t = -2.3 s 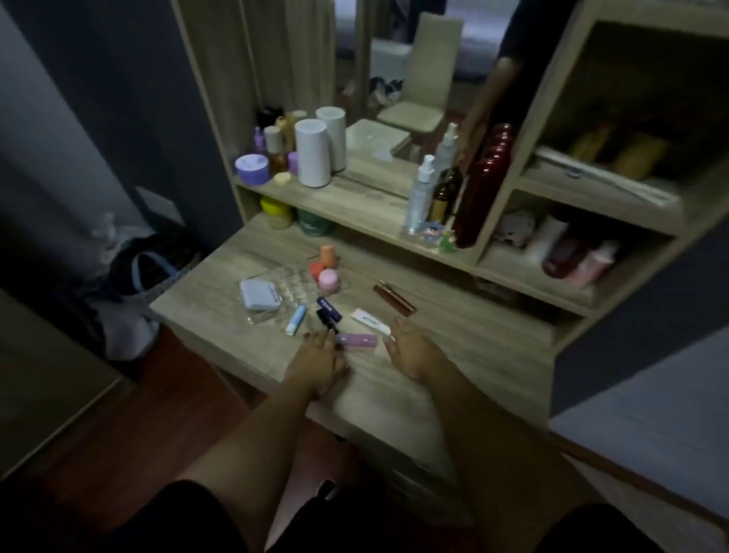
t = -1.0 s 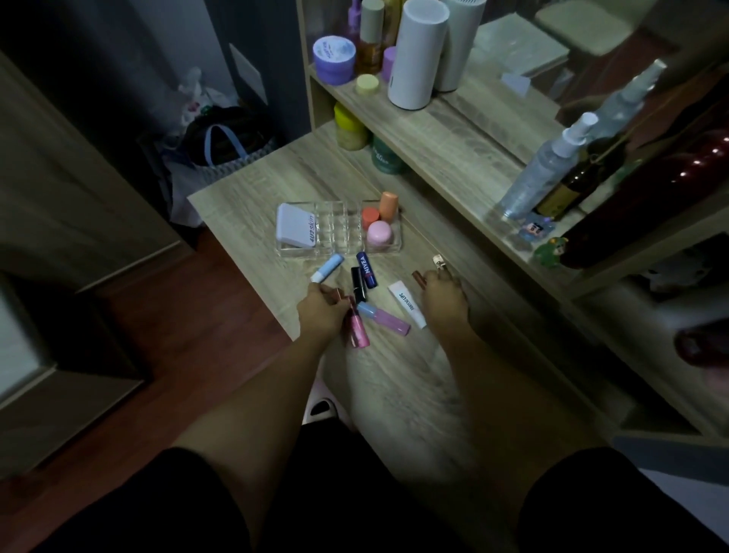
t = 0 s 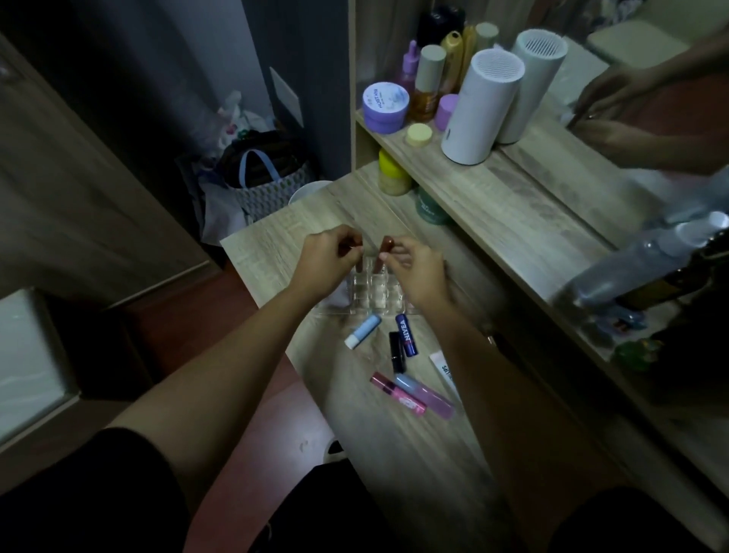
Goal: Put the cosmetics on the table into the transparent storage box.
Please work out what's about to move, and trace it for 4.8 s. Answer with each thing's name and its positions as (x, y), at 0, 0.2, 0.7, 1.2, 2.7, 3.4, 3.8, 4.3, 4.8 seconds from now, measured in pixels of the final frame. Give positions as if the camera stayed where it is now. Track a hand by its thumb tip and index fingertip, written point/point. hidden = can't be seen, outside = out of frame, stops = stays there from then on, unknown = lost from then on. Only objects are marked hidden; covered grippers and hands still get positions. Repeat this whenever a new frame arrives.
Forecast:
slim brown lipstick: (345, 247) (359, 251) (363, 257) stops
lip gloss with silver cap: (492, 342) (492, 342) (492, 342) hidden (429, 282) (404, 254) stops
purple lip gloss with blue cap: (425, 396) (425, 396) (425, 396) (433, 399) (369, 305) (356, 279) (358, 277) (361, 279) (364, 277)
left hand: (359, 248)/(357, 240) (363, 258)/(362, 249) (362, 277)/(349, 248) (421, 388)/(422, 369) (367, 305)/(370, 290) (361, 284)/(362, 267) (362, 284)/(359, 267) (361, 291)/(359, 269) (380, 396)/(387, 380)
right hand: (384, 258)/(386, 243) (383, 267)/(384, 253) (402, 278)/(403, 258) (487, 349)/(484, 331) (435, 280)/(437, 268) (405, 265)/(407, 250) (399, 266)/(403, 248) (419, 272)/(424, 247) (444, 377)/(450, 359)

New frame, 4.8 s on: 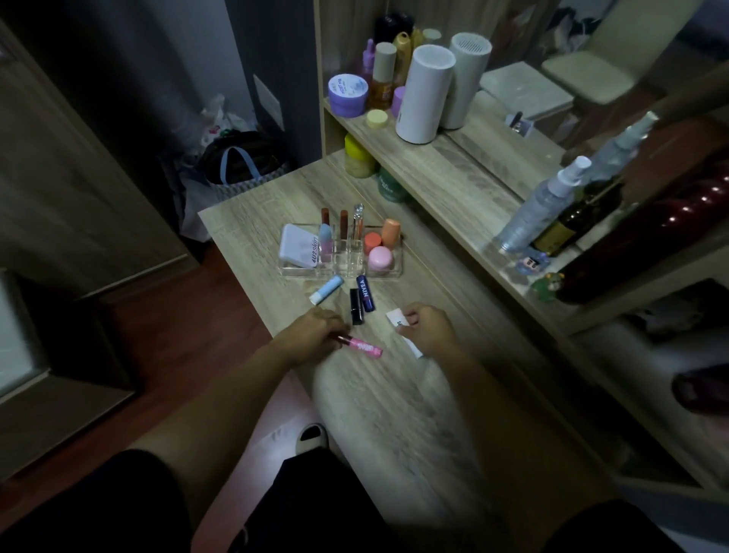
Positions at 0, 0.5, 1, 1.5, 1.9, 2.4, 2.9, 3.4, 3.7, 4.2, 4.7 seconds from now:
pink lip tint tube: (360, 344) (343, 275) (337, 247) (338, 246) (339, 242) stops
white squeeze tube: (403, 331) (383, 261) (362, 241) (358, 250) (358, 247) stops
light blue lip balm: (326, 290) (326, 290) (326, 290) (326, 290) (326, 290) (334, 291) (339, 324) (329, 260) (322, 253) (325, 257) (324, 258)
dark blue Nivea lip balm: (366, 293) (366, 293) (366, 293) (366, 293) (366, 293) (370, 295) (379, 323) (366, 267) (344, 254) stops
left hand: (339, 342)/(347, 330) (331, 275)/(331, 263) (334, 235)/(339, 227) (339, 233)/(335, 223) (332, 246)/(328, 234) (330, 298)/(320, 300) (342, 332)/(333, 315) (330, 267)/(322, 262) (322, 255)/(317, 249) (323, 257)/(318, 253) (321, 287)/(316, 277)
right hand: (398, 329)/(404, 315) (387, 256)/(392, 246) (366, 237)/(367, 232) (367, 242)/(367, 233) (369, 249)/(375, 235) (371, 299)/(377, 289) (375, 326)/(384, 308) (362, 275)/(373, 257) (341, 261)/(348, 244) (341, 264)/(350, 247) (353, 289)/(361, 276)

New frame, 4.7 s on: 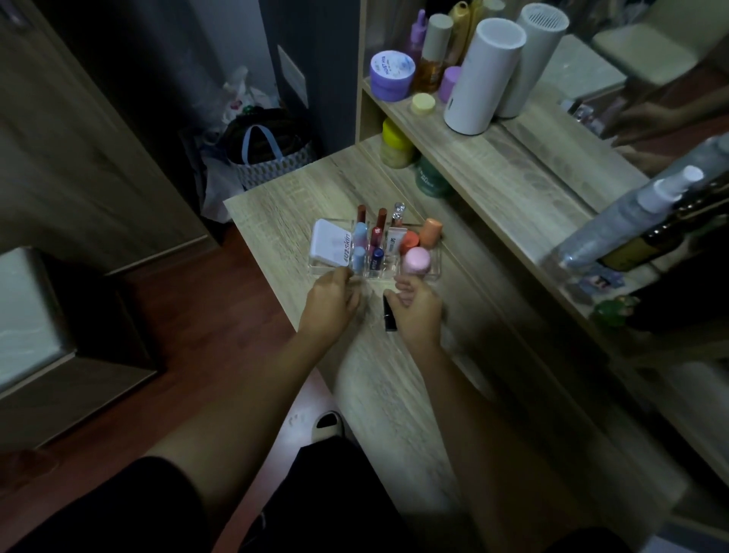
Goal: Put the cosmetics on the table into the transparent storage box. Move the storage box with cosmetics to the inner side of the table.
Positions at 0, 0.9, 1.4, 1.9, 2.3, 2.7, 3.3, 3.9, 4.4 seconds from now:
black lipstick: (390, 314) (390, 306) (398, 302) (400, 305) (400, 300) (395, 256) (392, 259) stops
left hand: (355, 291)/(349, 279) (368, 319)/(359, 291) (367, 322)/(359, 293) (366, 324)/(358, 296) (365, 323)/(357, 295) (366, 324)/(358, 296) (366, 323)/(358, 295) (349, 303)/(334, 277) (346, 277)/(322, 236)
right hand: (388, 293)/(396, 279) (384, 308)/(398, 286) (400, 305)/(409, 288) (400, 299)/(406, 286) (406, 292)/(412, 273) (400, 255)/(404, 234) (399, 265)/(401, 248) (403, 275)/(420, 253) (400, 285)/(440, 240)

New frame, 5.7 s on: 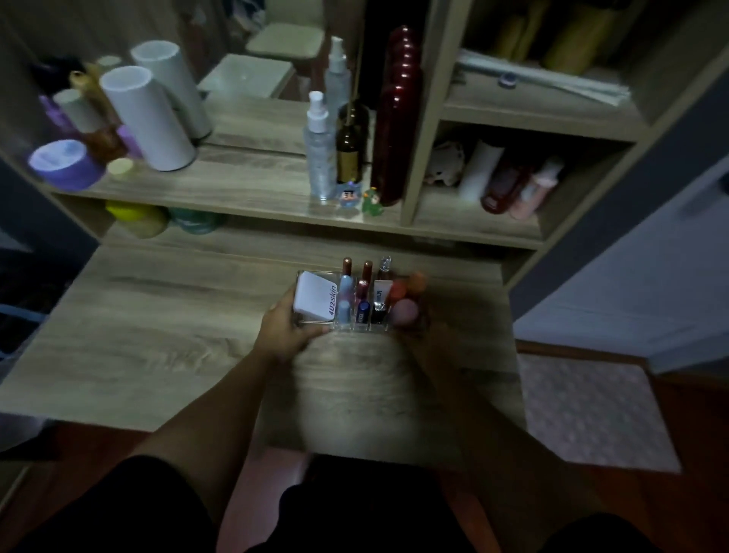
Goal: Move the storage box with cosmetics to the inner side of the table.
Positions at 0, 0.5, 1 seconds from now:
clear plastic storage box: (361, 301) (383, 298) (383, 297)
slim brown lipstick: (346, 267) (370, 263) (370, 262)
slim brown lipstick: (367, 270) (390, 267) (389, 267)
lip gloss with silver cap: (385, 268) (407, 264) (406, 263)
purple lip gloss with blue cap: (345, 286) (369, 281) (368, 280)
pink lip tint tube: (362, 290) (384, 286) (383, 285)
white squeeze tube: (382, 292) (402, 288) (402, 286)
light blue lip balm: (344, 311) (364, 305) (365, 304)
dark blue Nivea lip balm: (363, 311) (383, 307) (383, 306)
black lipstick: (379, 314) (398, 309) (398, 307)
left hand: (332, 328)/(312, 282) (348, 321)/(334, 275) (347, 320)/(331, 277)

